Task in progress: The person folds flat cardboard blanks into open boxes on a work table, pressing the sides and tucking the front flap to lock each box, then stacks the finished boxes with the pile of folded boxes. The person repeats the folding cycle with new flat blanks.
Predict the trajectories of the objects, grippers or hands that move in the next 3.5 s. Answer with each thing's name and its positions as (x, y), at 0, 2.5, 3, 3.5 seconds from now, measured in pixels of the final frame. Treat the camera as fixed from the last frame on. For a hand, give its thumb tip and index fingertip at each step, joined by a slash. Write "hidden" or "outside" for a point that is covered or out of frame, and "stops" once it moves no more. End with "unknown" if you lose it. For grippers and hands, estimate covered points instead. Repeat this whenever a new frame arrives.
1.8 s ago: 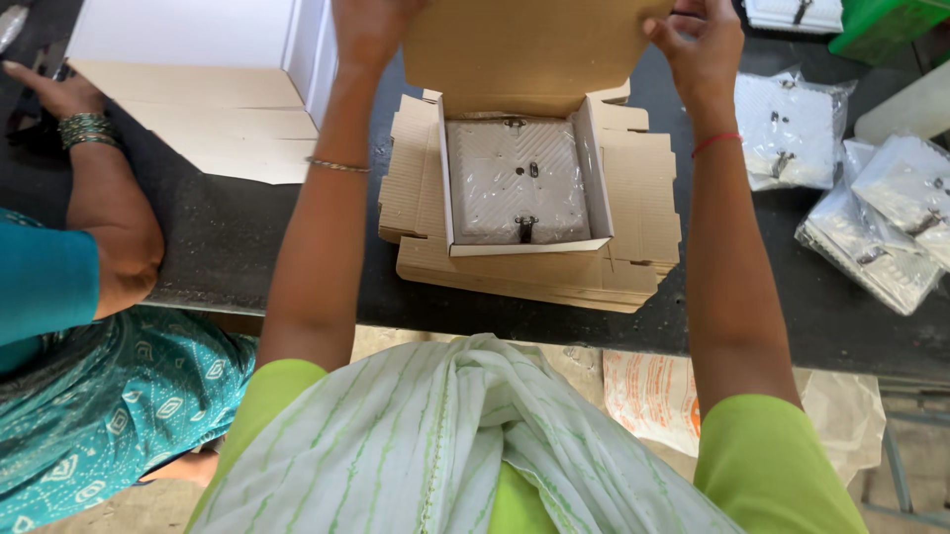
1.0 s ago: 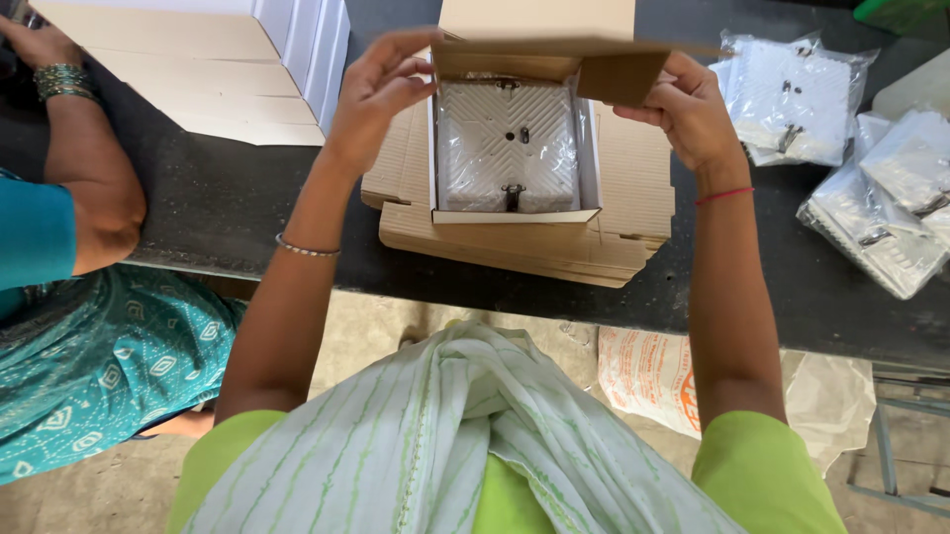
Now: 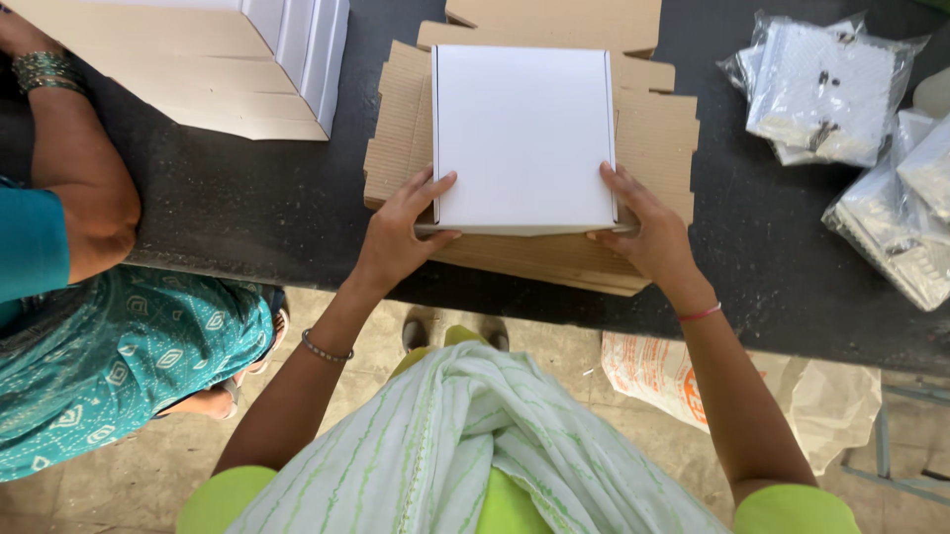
white cardboard mailer box: (524, 139) (587, 55) (586, 70) (597, 77)
right hand: (590, 240)/(602, 164) outside (824, 0)/outside (840, 11)/outside

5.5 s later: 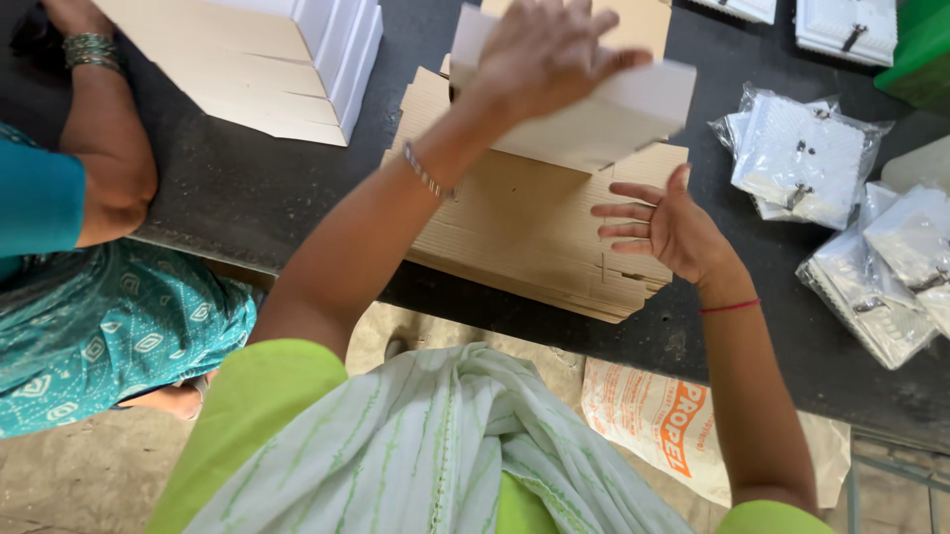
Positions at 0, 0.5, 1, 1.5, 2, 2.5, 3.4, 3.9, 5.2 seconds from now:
white cardboard mailer box: hidden (558, 198) (461, 25) outside outside (261, 11) stops
white cardboard mailer box: (527, 208) (527, 208) (527, 208) (527, 208) (527, 208) (527, 208) (528, 163) (561, 165) (535, 169)
right hand: (670, 166)/(607, 189) (649, 215)/(618, 204) (545, 45)/(519, 30) (374, 34)/outside (308, 23)/outside (344, 70)/(377, 11) (658, 302)/(642, 296) (710, 296)/(695, 293) (677, 225)/(684, 214)

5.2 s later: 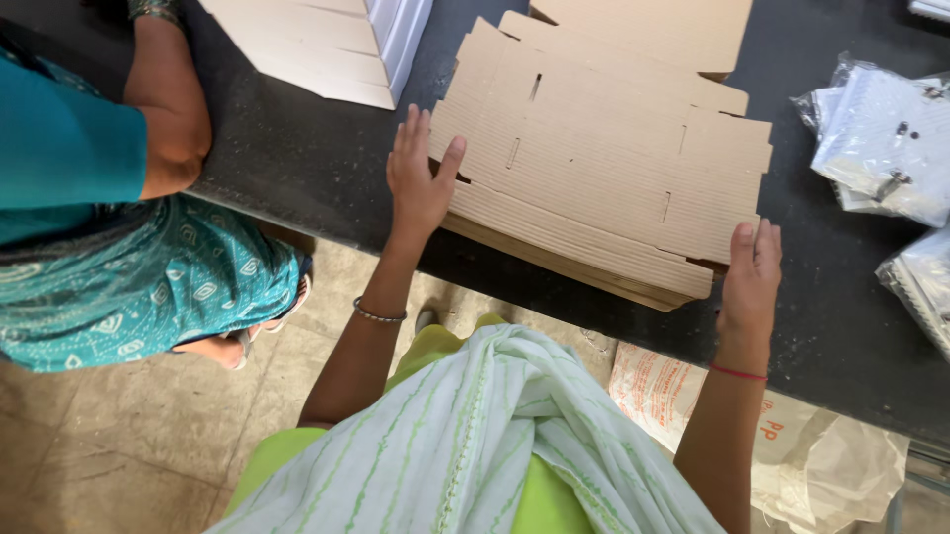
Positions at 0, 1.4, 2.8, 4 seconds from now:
white cardboard mailer box: (601, 156) (602, 151) (592, 179) (583, 189)
left hand: (462, 144)/(421, 107) (586, 241)/(577, 185) (538, 104)/(516, 84) (531, 54)/(534, 104)
right hand: (744, 223)/(751, 211) (591, 217)/(607, 193) (678, 156)/(701, 149) (712, 105)/(668, 159)

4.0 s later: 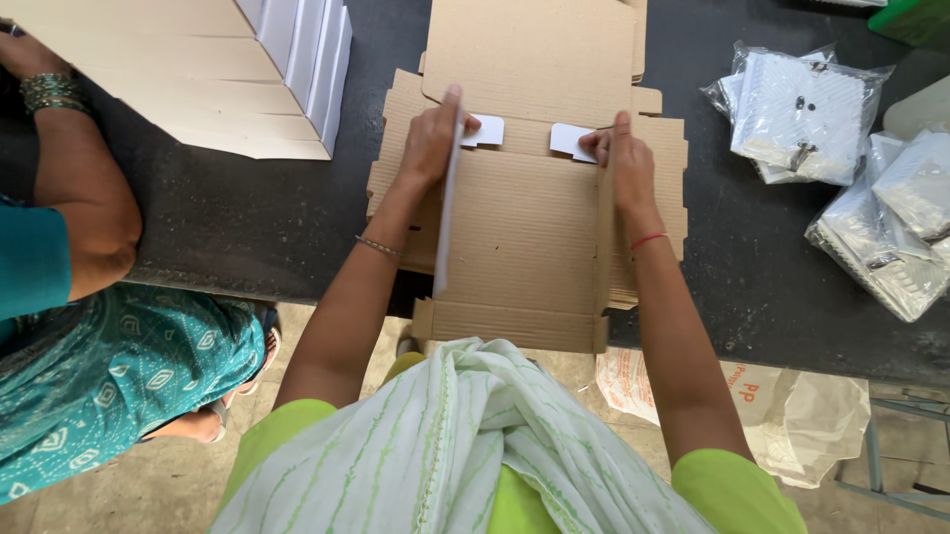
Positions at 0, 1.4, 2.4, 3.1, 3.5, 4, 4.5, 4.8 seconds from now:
white cardboard mailer box: (527, 200) (521, 180) (534, 152) (535, 158) (537, 157) (542, 167) (550, 170) (540, 159)
left hand: (456, 82)/(469, 127) (456, 299)/(458, 256) (397, 37)/(439, 44) (423, 30)/(461, 63) (445, 51)/(457, 64) (470, 110)/(458, 86) (490, 123)/(462, 78) (466, 120)/(446, 72)
right hand: (628, 105)/(600, 158) (538, 328)/(543, 314) (541, 243)/(534, 240) (532, 246)/(529, 242) (535, 245)/(528, 238) (526, 261)/(481, 234) (517, 258)/(522, 253) (489, 253)/(508, 238)

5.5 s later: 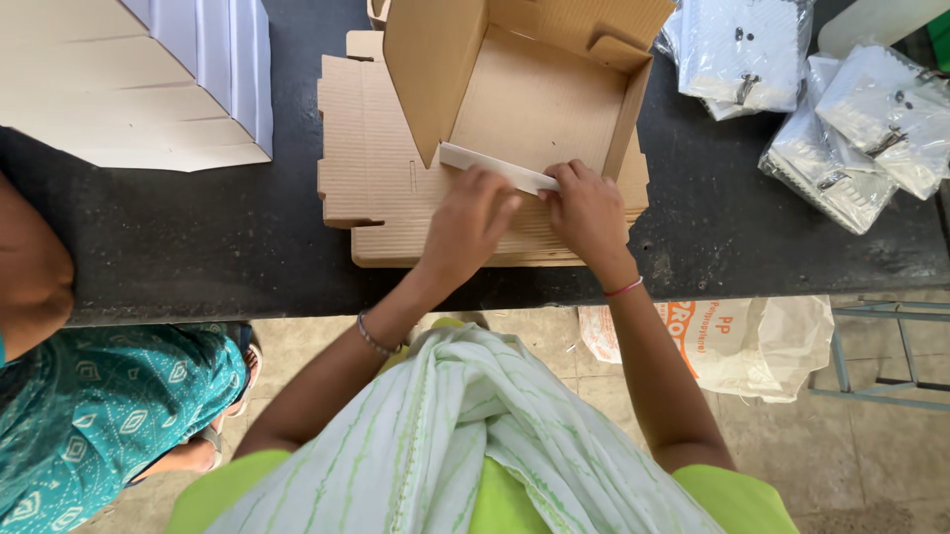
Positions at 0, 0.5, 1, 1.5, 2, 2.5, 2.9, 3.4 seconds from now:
white cardboard mailer box: (534, 96) (537, 100) (516, 117) (482, 113) (500, 114) (498, 117) (490, 115) (494, 124)
left hand: (509, 197)/(498, 180) (524, 181)/(501, 171) (396, 97)/(423, 68) (500, 206)/(495, 201) (533, 211)/(486, 212) (511, 206)/(492, 211) (486, 179)/(475, 165) (514, 203)/(508, 198)
right hand: (546, 192)/(549, 177) (542, 187)/(551, 181) (499, 206)/(489, 179) (611, 148)/(606, 145) (606, 186)/(590, 167) (602, 180)/(578, 177) (581, 152)/(547, 141) (572, 197)/(545, 178)

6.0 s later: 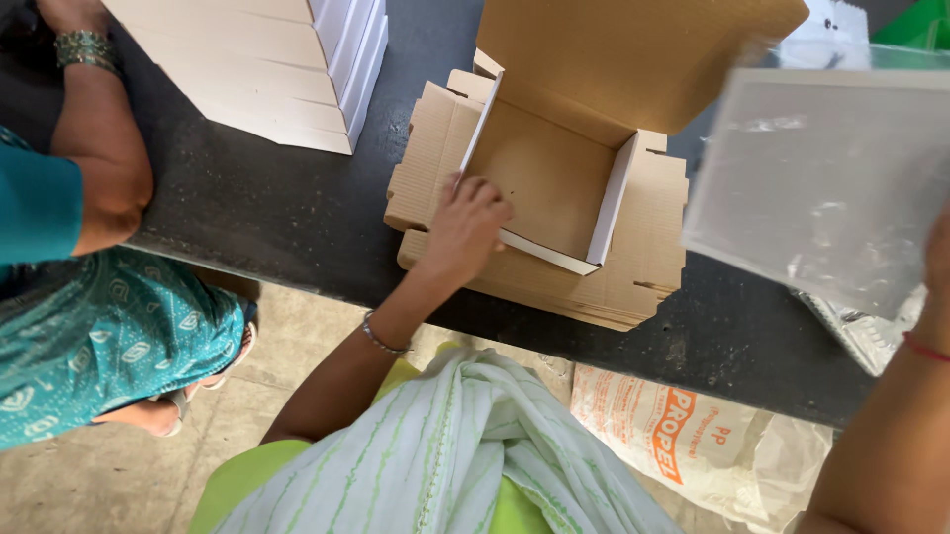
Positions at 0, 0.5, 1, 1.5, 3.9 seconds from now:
plastic-wrapped square light panel: (824, 185) (517, 179) (548, 185) (541, 185) (543, 194)
left hand: (504, 243)/(510, 217) (463, 252)/(483, 241) (457, 253)/(480, 244) (456, 259)/(478, 248) outside
right hand: (933, 144)/(929, 135) (550, 216)/(525, 189) (523, 247)/(498, 222) (499, 240)/(500, 227) (703, 68)/(725, 60)

